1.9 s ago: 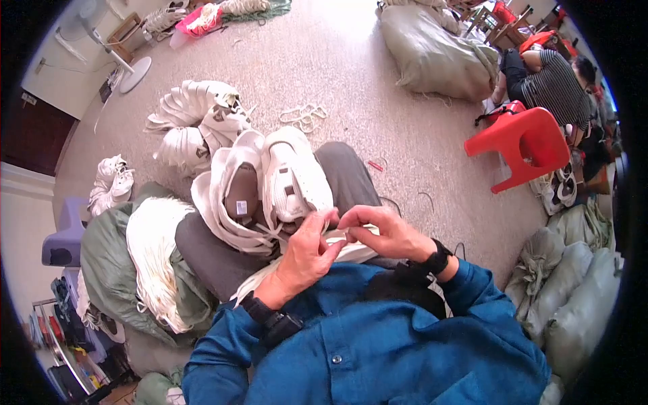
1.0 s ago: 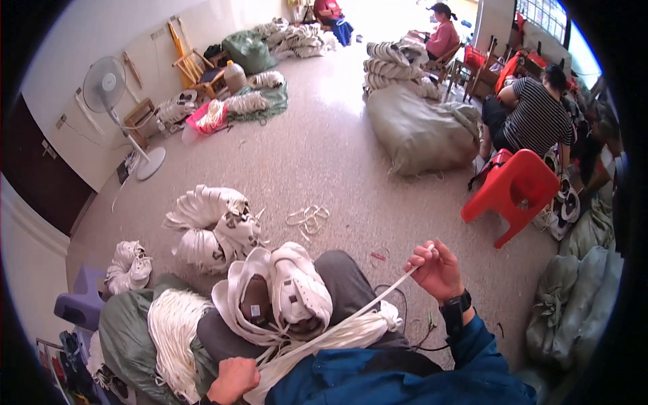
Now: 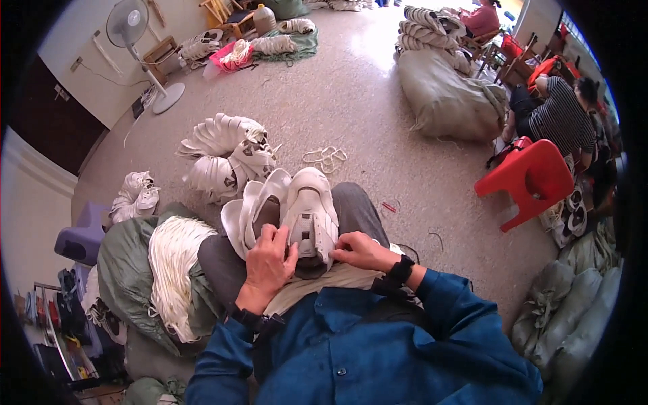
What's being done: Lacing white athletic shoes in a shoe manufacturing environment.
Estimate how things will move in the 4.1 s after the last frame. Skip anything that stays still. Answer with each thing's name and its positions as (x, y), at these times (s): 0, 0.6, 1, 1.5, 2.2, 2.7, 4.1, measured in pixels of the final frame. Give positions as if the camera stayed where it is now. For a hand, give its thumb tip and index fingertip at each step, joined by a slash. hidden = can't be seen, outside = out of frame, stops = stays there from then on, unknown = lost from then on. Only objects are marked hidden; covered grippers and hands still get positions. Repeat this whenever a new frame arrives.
white flat shoelace: (319, 275) (330, 267) (341, 259) (335, 255) (337, 252) (327, 229) (339, 252)
left hand: (292, 244)/(286, 226) (324, 236)/(312, 229) (328, 244)/(317, 229) (331, 245)/(321, 229) (331, 253)/(323, 234) (323, 234)/(317, 236) (338, 271)/(331, 245)
right hand: (332, 254)/(341, 255) (337, 247)/(343, 248) (355, 236)/(353, 238) (330, 219)/(332, 219) (325, 218)/(334, 218) (332, 236)/(343, 234) (345, 264)/(343, 273)

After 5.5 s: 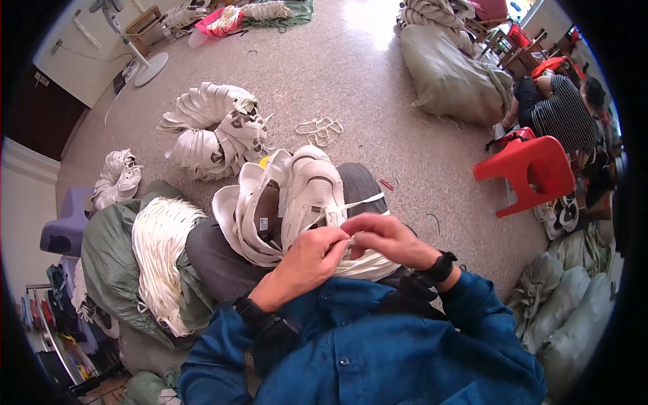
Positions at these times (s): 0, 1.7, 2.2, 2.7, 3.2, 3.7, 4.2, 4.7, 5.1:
white flat shoelace: (349, 215) (349, 212) (345, 207) (336, 214) (328, 216) (327, 214) (323, 212) (316, 200) (310, 208)
white athletic shoe upper: (314, 197) (322, 209) (320, 213) (319, 213) (319, 212) (318, 212) (315, 212) (310, 211) (306, 209)
left hand: (345, 243)/(346, 243) (306, 224)/(315, 191) (310, 228)/(314, 194) (310, 225)/(314, 194) (308, 220)/(314, 193) (309, 220)/(313, 193) (303, 210)/(316, 194) (299, 191)/(318, 188) (296, 238)/(293, 222)
right hand: (357, 233)/(345, 230) (347, 230)/(343, 234) (338, 219)/(332, 219) (329, 222)/(329, 220) (326, 221)/(328, 219) (326, 221)/(329, 219) (319, 219)/(323, 213) (313, 220)/(315, 210) (299, 219)/(298, 208)

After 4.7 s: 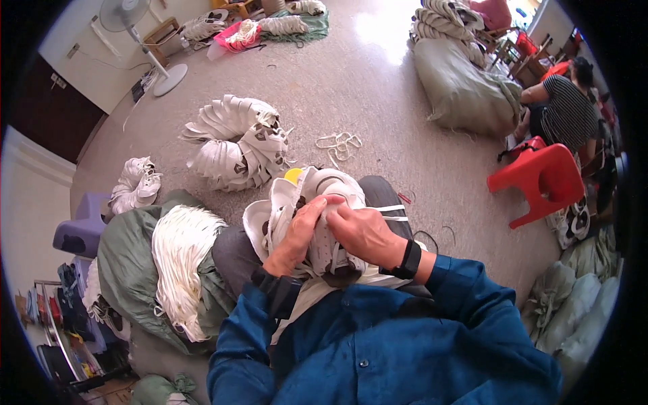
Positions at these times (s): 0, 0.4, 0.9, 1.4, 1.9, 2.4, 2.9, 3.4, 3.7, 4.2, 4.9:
white flat shoelace: (339, 211) (334, 218) (332, 224) (353, 215) (326, 225) (354, 205) (358, 212) (352, 212) (352, 208) (359, 212) (358, 209)
left hand: (323, 202)/(340, 199) (320, 246)/(317, 231) (323, 237)/(318, 234) (323, 228)/(321, 226) (184, 340)/(209, 337) (304, 235)/(312, 231) (318, 220)/(318, 215) (316, 218)/(315, 215) (316, 215)/(317, 212) (322, 237)/(314, 217) (318, 229)/(318, 226)
right hand: (335, 229)/(338, 220) (323, 228)/(322, 217) (344, 248)/(346, 225) (348, 247)/(362, 238) (341, 239)/(353, 228) (401, 166)/(389, 175) (405, 204)/(400, 194) (357, 235)/(350, 226) (350, 241)/(340, 229) (338, 244)/(335, 232) (329, 232)/(332, 230)

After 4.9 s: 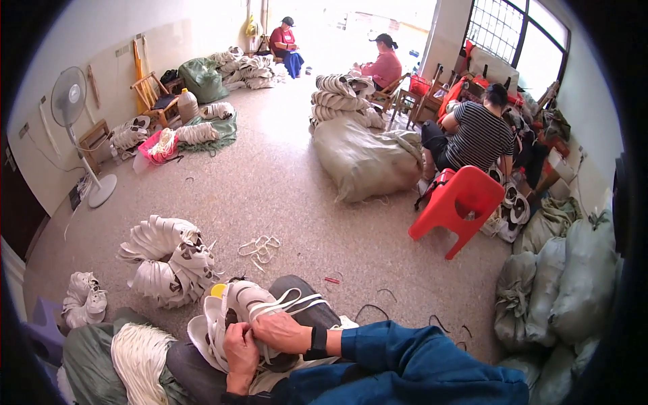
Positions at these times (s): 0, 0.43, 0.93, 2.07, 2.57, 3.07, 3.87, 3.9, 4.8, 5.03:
white flat shoelace: (278, 306) (278, 304) (272, 307) (267, 319) (258, 328) (256, 330) (264, 326) (262, 331) (264, 322) (257, 320)
left hand: (249, 330)/(248, 328) (252, 323)/(250, 318) (251, 327)/(250, 322) (269, 343)/(264, 339) (245, 359)/(245, 356) (242, 360)/(244, 355) (283, 333)/(246, 320) (283, 332)/(246, 319) (297, 346)/(297, 344) (299, 342)/(298, 338)
right hand: (260, 331)/(262, 328) (278, 343)/(282, 338) (267, 329)/(268, 324) (305, 303)/(295, 295) (255, 352)/(250, 348) (257, 356)/(254, 352) (278, 375)/(267, 371) (284, 391)/(273, 389) (278, 324)/(276, 325) (260, 317)/(255, 314)

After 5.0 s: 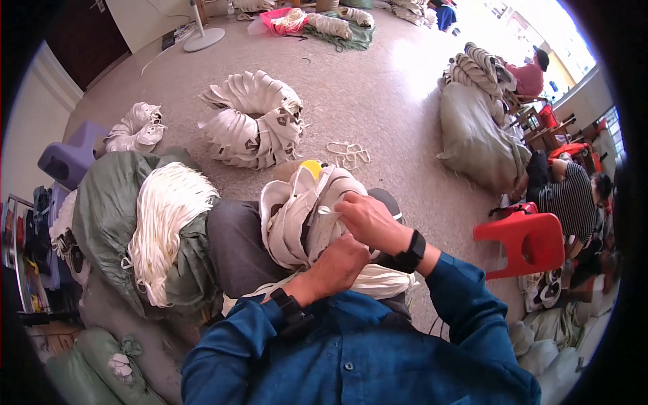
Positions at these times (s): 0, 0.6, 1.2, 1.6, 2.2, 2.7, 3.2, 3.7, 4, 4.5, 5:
white flat shoelace: (339, 218) (335, 217) (330, 217) (331, 218) (344, 234) (359, 242) (342, 237) (341, 241) (344, 241) (354, 277) (354, 298)
left hand: (364, 263)/(367, 259) (367, 260)/(366, 257) (365, 261)/(370, 254) (381, 269)/(376, 282) (359, 270)/(353, 270) (364, 282)/(356, 281) (365, 286)/(361, 286) (365, 286)/(358, 285) (365, 287)/(357, 287) (374, 324)/(367, 336) (355, 375)/(365, 381)
right hand: (345, 216)/(341, 211) (329, 196)/(331, 196) (312, 204)/(315, 201) (347, 205)/(354, 186) (368, 248)/(356, 234) (391, 225)/(387, 217) (341, 220)/(342, 217) (333, 221)/(330, 222) (349, 191)/(343, 179) (345, 199)/(350, 183) (345, 198)/(350, 182)

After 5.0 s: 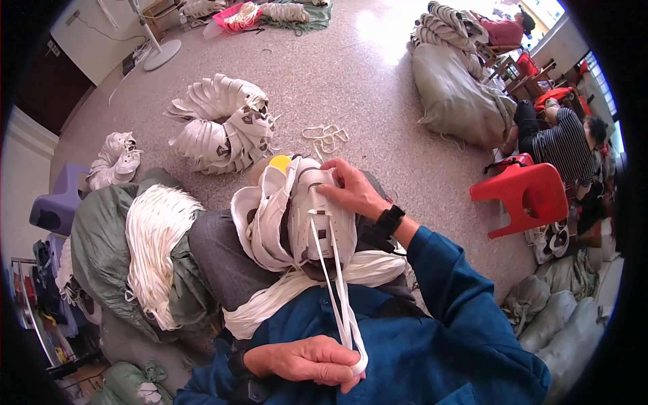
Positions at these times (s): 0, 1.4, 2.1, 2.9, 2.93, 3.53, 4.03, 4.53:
white flat shoelace: (339, 299) (357, 299) (334, 304) (328, 297) (330, 298) (337, 282) (330, 270) (325, 265)
left hand: (350, 379)/(365, 381) (383, 375)/(384, 371) (368, 387)/(374, 379) (346, 348)/(351, 351) (353, 355)/(359, 357) (336, 332)/(341, 332) (326, 237)/(318, 226) (306, 233)/(313, 222)
right hand: (321, 189)/(324, 170) (348, 228)/(348, 220) (344, 282)/(339, 288) (320, 238)/(309, 246) (320, 238)/(308, 246) (324, 236)/(319, 244) (332, 254)/(335, 260) (337, 249)/(339, 251)

